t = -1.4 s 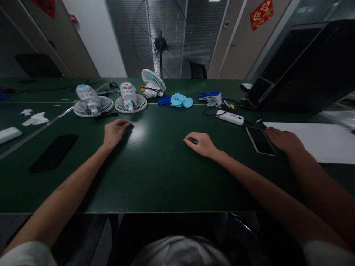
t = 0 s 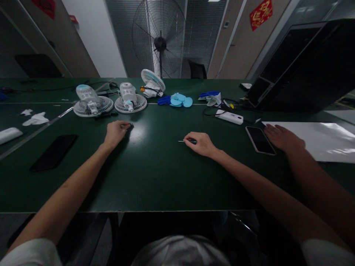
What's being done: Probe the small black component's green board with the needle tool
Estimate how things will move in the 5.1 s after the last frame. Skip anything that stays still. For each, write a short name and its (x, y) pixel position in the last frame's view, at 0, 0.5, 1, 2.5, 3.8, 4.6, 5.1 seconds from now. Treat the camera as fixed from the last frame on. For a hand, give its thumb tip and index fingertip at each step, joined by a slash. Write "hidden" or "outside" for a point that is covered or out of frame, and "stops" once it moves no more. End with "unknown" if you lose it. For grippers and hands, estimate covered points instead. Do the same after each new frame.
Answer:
small black component with green board: (130, 126) (132, 128) (176, 145) (131, 126) stops
left hand: (130, 127)/(130, 126) (133, 127)/(131, 126) (177, 148)/(179, 145) (131, 129)/(132, 125) (122, 125)/(121, 122) (134, 126)/(133, 124) (134, 128)/(132, 125)

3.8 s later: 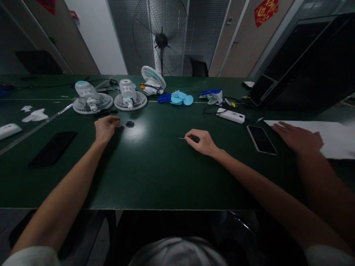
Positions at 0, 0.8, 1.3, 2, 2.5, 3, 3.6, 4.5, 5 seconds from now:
small black component with green board: (130, 124) (131, 126) (132, 126) (131, 126) (166, 137) (174, 144) (174, 143) (124, 123) (124, 124)
left hand: (121, 122)/(120, 119) (133, 124)/(132, 121) (133, 126)/(131, 123) (132, 126)/(132, 124) (169, 139)/(170, 138) (176, 146)/(178, 144) (176, 148)/(179, 145) (126, 126)/(122, 120) (117, 126)/(112, 126)

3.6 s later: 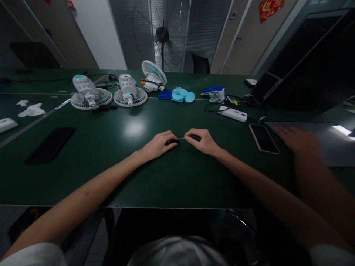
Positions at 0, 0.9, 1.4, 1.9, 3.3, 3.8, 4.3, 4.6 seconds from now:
small black component with green board: (175, 141) (123, 119) (123, 120) (123, 120) (125, 122) (126, 120) (134, 122) (128, 122)
left hand: (177, 146)/(180, 142) (126, 123)/(122, 116) (116, 122)/(112, 122) (111, 118)/(108, 118) (126, 119)/(125, 117) (128, 120)/(129, 118) (135, 120)/(136, 121) (130, 120)/(130, 120)

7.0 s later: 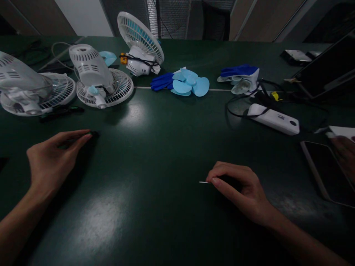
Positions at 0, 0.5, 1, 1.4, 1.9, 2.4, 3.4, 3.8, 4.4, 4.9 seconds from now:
needle tool with black handle: (226, 182) (226, 182) (225, 182) (224, 182) (223, 183) (215, 190) (215, 196) (217, 192) stops
small black component with green board: (93, 134) (92, 136) (90, 136) (89, 137) (112, 146) (180, 189) (179, 192) (172, 196) (109, 138) (108, 138)
right hand: (213, 180)/(208, 185) (212, 180)/(208, 185) (211, 180)/(206, 185) (209, 180)/(205, 184) (209, 181)/(205, 185) (205, 192)/(200, 189) (203, 197)/(197, 193) (206, 192)/(201, 189) stops

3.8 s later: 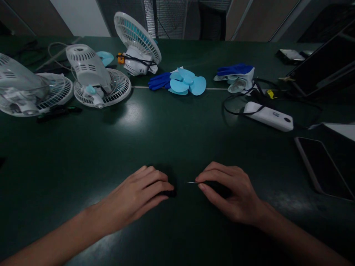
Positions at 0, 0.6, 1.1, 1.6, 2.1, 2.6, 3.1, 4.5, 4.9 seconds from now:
small black component with green board: (170, 193) (107, 137) (106, 137) (107, 137) (107, 137) (107, 137) (109, 136) (102, 138) (162, 173)
left hand: (161, 196)/(173, 189) (107, 143)/(110, 134) (95, 147)/(95, 143) (79, 135)/(76, 131) (85, 136)/(79, 126) (104, 135)/(102, 128) (109, 139)/(106, 132) (103, 147)/(102, 137) (161, 176)/(165, 170)

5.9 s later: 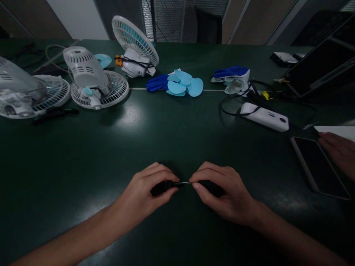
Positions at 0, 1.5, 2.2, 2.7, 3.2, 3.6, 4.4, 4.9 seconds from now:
needle tool with black handle: (207, 186) (222, 160) (220, 162) stops
small black component with green board: (177, 185) (138, 156) (106, 141) stops
left hand: (176, 190)/(181, 184) (128, 170)/(136, 159) (89, 147)/(99, 133) (89, 143)/(89, 135) (93, 143)/(93, 135) (99, 143)/(97, 134) (104, 144)/(101, 137) (105, 144)/(99, 138)
right hand: (197, 186)/(191, 185) (220, 154)/(215, 155) (219, 155)/(214, 157) (218, 155)/(213, 157) stops

